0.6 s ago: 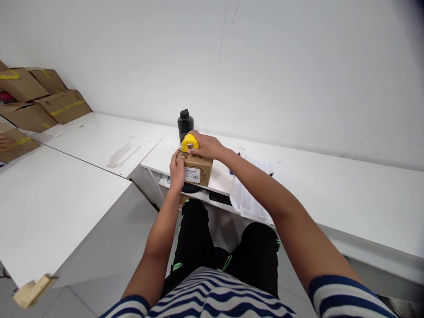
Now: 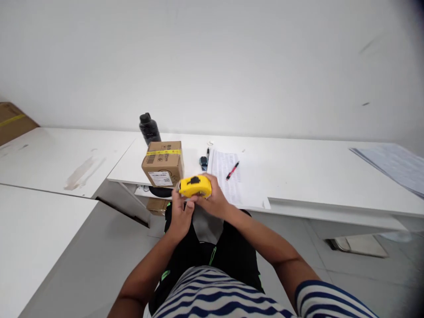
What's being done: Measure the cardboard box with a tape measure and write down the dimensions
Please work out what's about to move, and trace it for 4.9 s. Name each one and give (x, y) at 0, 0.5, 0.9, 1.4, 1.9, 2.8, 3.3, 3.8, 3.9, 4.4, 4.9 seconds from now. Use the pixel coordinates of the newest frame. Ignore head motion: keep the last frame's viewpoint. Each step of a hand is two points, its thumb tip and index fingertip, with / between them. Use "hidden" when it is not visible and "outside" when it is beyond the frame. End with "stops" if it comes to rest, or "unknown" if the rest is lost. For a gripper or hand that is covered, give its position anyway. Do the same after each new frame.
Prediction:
yellow tape measure: (195, 186) (223, 185) (216, 179) (216, 178) (217, 178) (217, 179) (216, 179) (215, 177) (209, 176) (188, 181) (218, 151)
red and black pen: (233, 170) (233, 168) (260, 172) (259, 172) (259, 172) (260, 172) (260, 172) (243, 173) (236, 171) (224, 171) (224, 171)
left hand: (189, 202)/(185, 186) (227, 190)/(219, 185) (219, 183)/(212, 181) (220, 182)/(214, 179) (220, 181)/(214, 180) (221, 182)/(214, 180) (221, 182)/(214, 180) (220, 180)/(213, 178) (215, 180)/(211, 175) (178, 185)/(182, 182) (132, 149)/(131, 156)
right hand: (192, 198)/(196, 172) (240, 167)/(234, 162) (248, 165)/(242, 174) (242, 171)/(247, 179) (243, 171)/(247, 179) (245, 171)/(249, 179) (246, 171)/(251, 179) (246, 167)/(246, 160) (236, 170)/(240, 155) (189, 193)/(185, 174) (220, 159)/(220, 149)

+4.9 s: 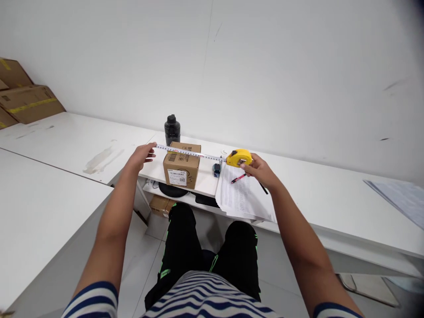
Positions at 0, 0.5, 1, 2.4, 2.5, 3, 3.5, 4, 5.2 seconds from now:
yellow tape measure: (239, 158) (212, 151) (206, 177) (221, 163) (219, 165) (213, 154) (187, 148) (181, 152) (223, 159)
small cardboard box with yellow tape: (182, 165) (182, 165) (181, 171) (185, 168) (182, 173) (192, 172) (190, 176) (193, 177) (196, 164)
left hand: (158, 143)/(155, 149) (176, 152)/(169, 157) (181, 135)/(179, 138) (179, 155)/(169, 149) (175, 156)/(168, 149) (172, 159)/(170, 158) (179, 164)/(171, 162) (179, 166)/(171, 159) (178, 161)/(180, 155)
right hand: (240, 167)/(240, 157) (213, 159)/(211, 148) (199, 187)/(207, 168) (219, 166)/(224, 161) (217, 166)/(220, 165) (210, 157)/(218, 145) (185, 154)/(186, 141) (183, 160)/(178, 146) (222, 166)/(222, 155)

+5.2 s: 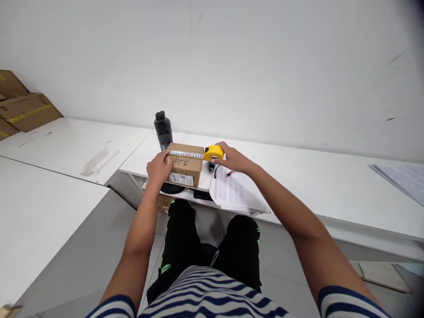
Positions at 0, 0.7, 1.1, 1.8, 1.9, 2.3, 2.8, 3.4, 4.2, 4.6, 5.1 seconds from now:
yellow tape measure: (214, 153) (169, 148) (231, 198) (232, 187) stops
red and black pen: (231, 173) (231, 173) (231, 173) (237, 170) (239, 172) (241, 178) (273, 179) (265, 180) stops
left hand: (169, 158)/(171, 152) (171, 157)/(156, 149) (195, 184)/(192, 174) (236, 185)/(233, 181) (233, 181)/(230, 178) stops
right hand: (213, 160)/(212, 149) (168, 154)/(169, 144) (232, 195)/(229, 188) (249, 166)/(244, 163) (250, 167)/(245, 164) (252, 173)/(247, 173) (259, 166)/(252, 174) (250, 175)/(253, 184) (252, 175)/(255, 183) stops

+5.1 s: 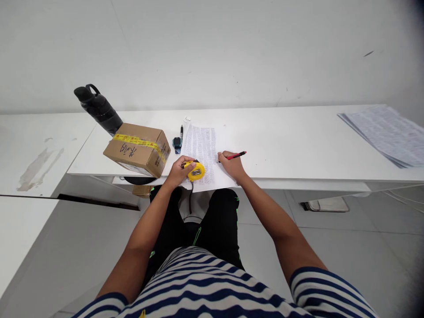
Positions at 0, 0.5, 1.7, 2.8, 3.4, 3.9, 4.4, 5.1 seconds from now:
yellow tape measure: (195, 171) (196, 173) (178, 150) (168, 128) (146, 121) (155, 115) (152, 114) (150, 109)
red and black pen: (233, 156) (232, 159) hidden (177, 169) stops
left hand: (196, 163)/(194, 161) (197, 165)/(194, 165) (115, 136)/(109, 145) (86, 137)/(92, 148) (121, 162)/(109, 163) (129, 151)/(109, 149) (134, 151)/(117, 152) (133, 150)/(117, 152)
right hand: (219, 154)/(223, 162) (219, 152)/(218, 157) (171, 159)/(176, 146) (166, 138)/(170, 117) (154, 124)/(147, 108) (162, 119)/(157, 104) (159, 116)/(152, 102) (146, 121)/(149, 100)

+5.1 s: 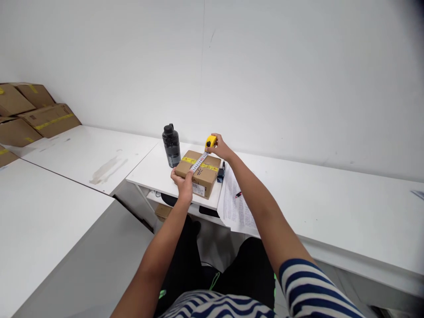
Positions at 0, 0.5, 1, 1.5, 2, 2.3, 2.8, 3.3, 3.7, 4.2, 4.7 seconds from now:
yellow tape measure: (211, 142) (209, 143) (210, 143) (204, 141) (221, 149) (231, 154) (185, 152) (181, 158) (176, 156) (174, 159) (190, 162)
small cardboard box with yellow tape: (198, 174) (198, 174) (198, 174) (198, 174) (195, 171) (194, 169) (187, 183) (186, 184) (188, 181) stops
left hand: (190, 170)/(175, 168) (190, 170)/(175, 167) (190, 170)/(177, 167) (189, 171)/(173, 169) (221, 188)/(212, 169) (195, 166)/(188, 156) (177, 169)/(174, 167) (176, 171)/(175, 166) (176, 171)/(175, 167) (178, 171)/(171, 163) (180, 172)/(174, 164)
right hand: (205, 150)/(210, 135) (204, 152)/(209, 137) (204, 152)/(209, 137) (199, 151)/(201, 130) unknown

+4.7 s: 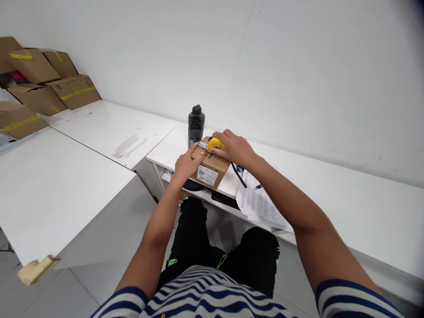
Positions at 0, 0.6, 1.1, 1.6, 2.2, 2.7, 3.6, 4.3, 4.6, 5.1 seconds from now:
yellow tape measure: (215, 145) (246, 159) (246, 159) (246, 159) (247, 158) (245, 155) (231, 149) (205, 138) (229, 163) (255, 208)
red and black pen: (258, 186) (258, 186) (258, 186) (258, 186) (258, 186) (258, 186) (258, 186) (258, 186) (258, 186) (272, 178)
left hand: (203, 154)/(198, 146) (203, 150)/(199, 142) (202, 150)/(198, 143) (203, 150)/(198, 142) (203, 150)/(198, 142) (203, 150)/(198, 142) (202, 150)/(197, 142) (202, 150)/(197, 143) (208, 173)/(191, 158) (260, 217)/(257, 204)
right hand: (212, 149)/(212, 137) (242, 163)/(244, 152) (242, 163)/(244, 152) (243, 163)/(245, 152) (242, 162)/(246, 149) (241, 157)/(247, 141) (226, 153)/(234, 133) (207, 144)/(207, 128) (226, 174)/(233, 154) (283, 181)/(277, 171)

